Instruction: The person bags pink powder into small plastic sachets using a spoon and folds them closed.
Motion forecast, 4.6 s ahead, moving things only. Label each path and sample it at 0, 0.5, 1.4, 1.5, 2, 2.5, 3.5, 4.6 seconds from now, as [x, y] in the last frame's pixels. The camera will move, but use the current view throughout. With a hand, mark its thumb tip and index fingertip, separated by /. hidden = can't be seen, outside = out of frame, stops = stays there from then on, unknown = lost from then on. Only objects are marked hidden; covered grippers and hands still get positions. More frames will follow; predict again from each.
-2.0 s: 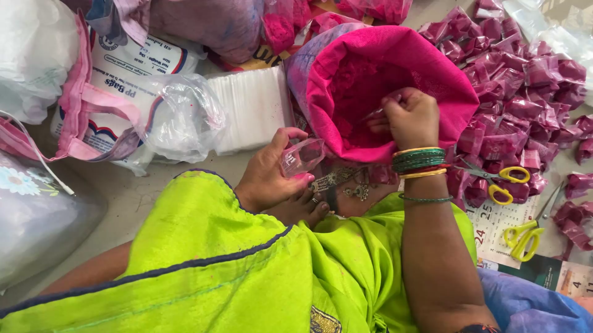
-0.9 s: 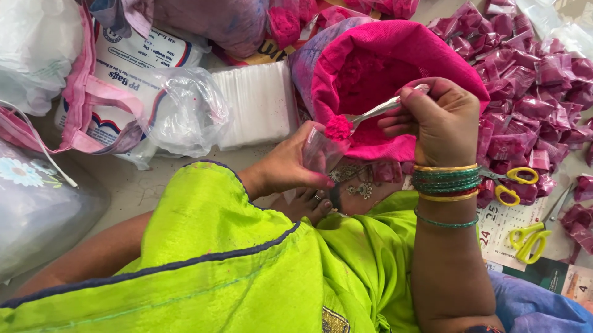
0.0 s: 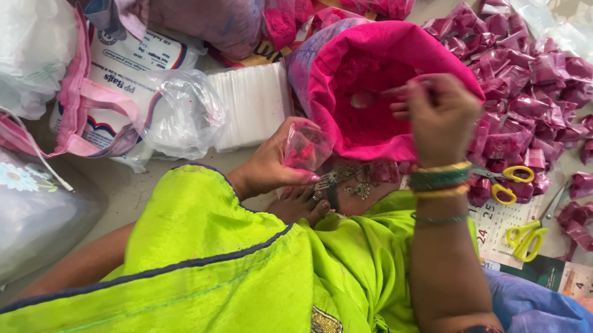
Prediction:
metal spoon: [389, 93] [382, 107] [379, 109] [359, 118] [353, 105] [375, 106] [397, 99] [338, 117]
small plastic sachet of pink powder: [306, 150] [304, 156] [308, 152] [308, 148] [292, 147] [298, 156] [300, 149] [298, 143]
left hand: [313, 182]/[316, 131] [313, 188]/[314, 136] [315, 184]/[319, 132] [315, 182]/[316, 130] [303, 179]/[303, 122] [306, 187]/[307, 133] [310, 181]/[310, 127] [308, 175]/[305, 118]
right hand: [413, 79]/[410, 80] [384, 98]/[380, 100] [416, 90]/[411, 91] [388, 101]/[384, 100] [385, 109]/[381, 107] [378, 97]/[382, 94] [427, 84]/[423, 88] [358, 134]/[348, 126]

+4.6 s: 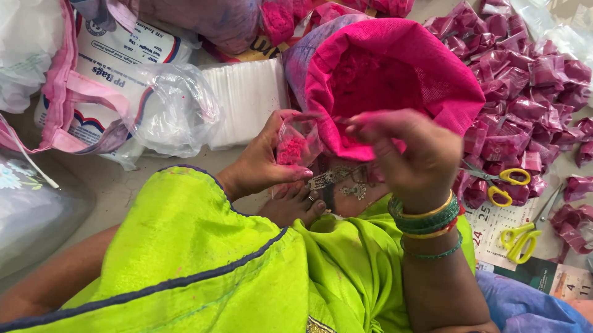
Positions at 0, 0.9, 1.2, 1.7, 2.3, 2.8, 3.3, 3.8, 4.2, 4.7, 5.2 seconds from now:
metal spoon: [341, 120] [376, 107] [384, 102] [383, 102] [311, 153] [388, 104] [373, 108] [382, 99] [356, 116] [338, 116] hidden
left hand: [308, 178]/[305, 119] [305, 186]/[306, 133] [306, 184]/[305, 129] [308, 184]/[311, 130] [307, 179]/[304, 121] [305, 178]/[303, 121] [305, 183]/[303, 126] [307, 180]/[307, 123] [310, 174]/[307, 115] [307, 165]/[297, 104] [306, 167]/[295, 105]
right hand: [361, 139]/[352, 130] [393, 95]/[389, 98] [417, 89]/[411, 92] [423, 89]/[415, 91] [332, 171]/[323, 157] [406, 91]/[404, 92] [387, 97]/[383, 100] [416, 89]/[410, 90] [393, 103]/[385, 102] [387, 127]/[382, 121] [337, 143]/[336, 106]

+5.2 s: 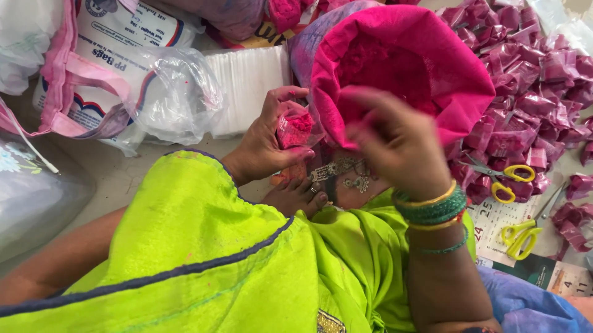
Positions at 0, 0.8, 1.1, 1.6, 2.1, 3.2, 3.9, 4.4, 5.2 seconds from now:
metal spoon: hidden hidden hidden hidden hidden [389, 71] [388, 66] [390, 92] [385, 97]
small plastic sachet of pink powder: [297, 128] [284, 155] [285, 146] [293, 156] [301, 158] [317, 162] [318, 160] [316, 161] [311, 157]
left hand: [311, 158]/[303, 93] [289, 187]/[300, 157] [289, 165]/[288, 144] [270, 167]/[291, 127] [281, 181]/[292, 164] [298, 182]/[301, 171] [319, 196]/[308, 173] [321, 198]/[315, 167] [291, 173]/[299, 159]
right hand: [347, 132]/[347, 94] [312, 160]/[300, 155] [309, 171]/[293, 144] [318, 173]/[312, 167] [328, 174]/[319, 168] [383, 94]/[406, 73] [385, 67]/[396, 61] [388, 91]/[398, 90] [405, 91]/[415, 88]

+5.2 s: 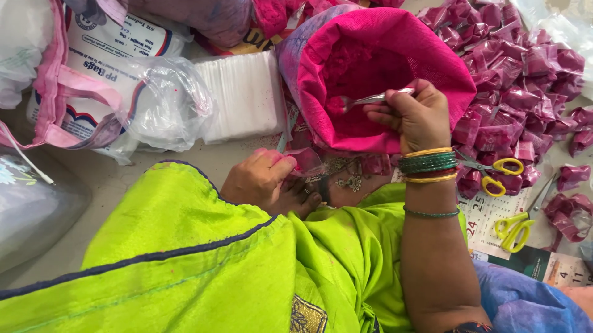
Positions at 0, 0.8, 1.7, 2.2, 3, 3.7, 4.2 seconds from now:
metal spoon: [372, 99] [340, 131] [366, 103] [369, 109] [375, 107] [294, 161] [388, 104]
small plastic sachet of pink powder: [302, 162] [299, 158] [302, 161] [301, 161] [301, 159] [287, 170] [292, 158]
left hand: [283, 178]/[290, 164] [276, 171]/[284, 156] [283, 175]/[289, 165] [283, 177]/[289, 164] [281, 174]/[289, 161] [276, 167]/[282, 157] [275, 163]/[280, 151]
right hand: [391, 92]/[401, 89] [360, 121]/[370, 121] [367, 100]/[377, 103] [379, 103]/[389, 102] [409, 98]/[418, 98] [309, 182]/[304, 176] [381, 115]/[390, 103]

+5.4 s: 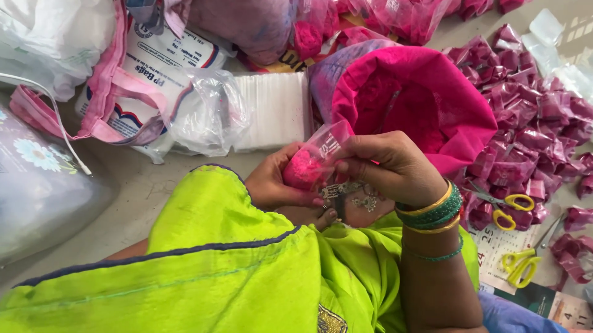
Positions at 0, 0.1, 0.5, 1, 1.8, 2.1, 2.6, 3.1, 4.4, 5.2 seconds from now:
small plastic sachet of pink powder: [313, 159] [315, 163] [320, 168] [321, 168] [304, 188] [298, 189] [294, 180] [310, 175] [371, 110] [379, 14]
left hand: [314, 205]/[321, 156] [312, 209]/[322, 153] [321, 206]/[325, 161] [313, 199]/[320, 171] [309, 215]/[316, 194] [267, 173]/[279, 164] [272, 162]/[280, 156] [307, 213]/[324, 176] [316, 190]/[321, 147] [291, 158]/[292, 147]
right hand: [345, 169]/[339, 163] [345, 179]/[338, 171] [364, 193]/[358, 181] [353, 186]/[350, 171] [322, 204]/[321, 196] [313, 207]/[301, 196] [306, 185]/[304, 183] [333, 171]/[329, 162] [399, 109]/[401, 104] [389, 3]/outside

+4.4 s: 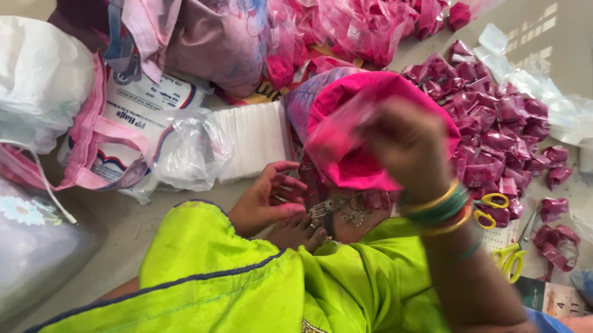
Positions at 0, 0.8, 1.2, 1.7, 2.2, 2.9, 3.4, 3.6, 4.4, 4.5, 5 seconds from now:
small plastic sachet of pink powder: [335, 134] [340, 39] [339, 42] hidden hidden hidden hidden hidden hidden hidden hidden
empty clear plastic sachet: hidden hidden hidden hidden hidden hidden hidden hidden [294, 196] [297, 198] [309, 162]
left hand: [298, 212]/[298, 169] [271, 183]/[270, 172] [171, 128]/[175, 127] [229, 156]/[207, 150] [202, 145]/[207, 149] [200, 151]/[191, 149] [201, 152]/[194, 146] [200, 152]/[190, 149] [292, 213]/[290, 219] [289, 215]/[287, 222] [272, 181]/[278, 180]
right hand: [362, 130]/[363, 125] [347, 28]/[349, 23] [369, 30]/[355, 13] [285, 228]/[278, 220] [286, 218]/[274, 209] [285, 212]/[279, 204] [287, 210]/[280, 202] [288, 210]/[282, 202] [319, 193]/[306, 146] [316, 186]/[316, 179] [337, 154]/[338, 150]

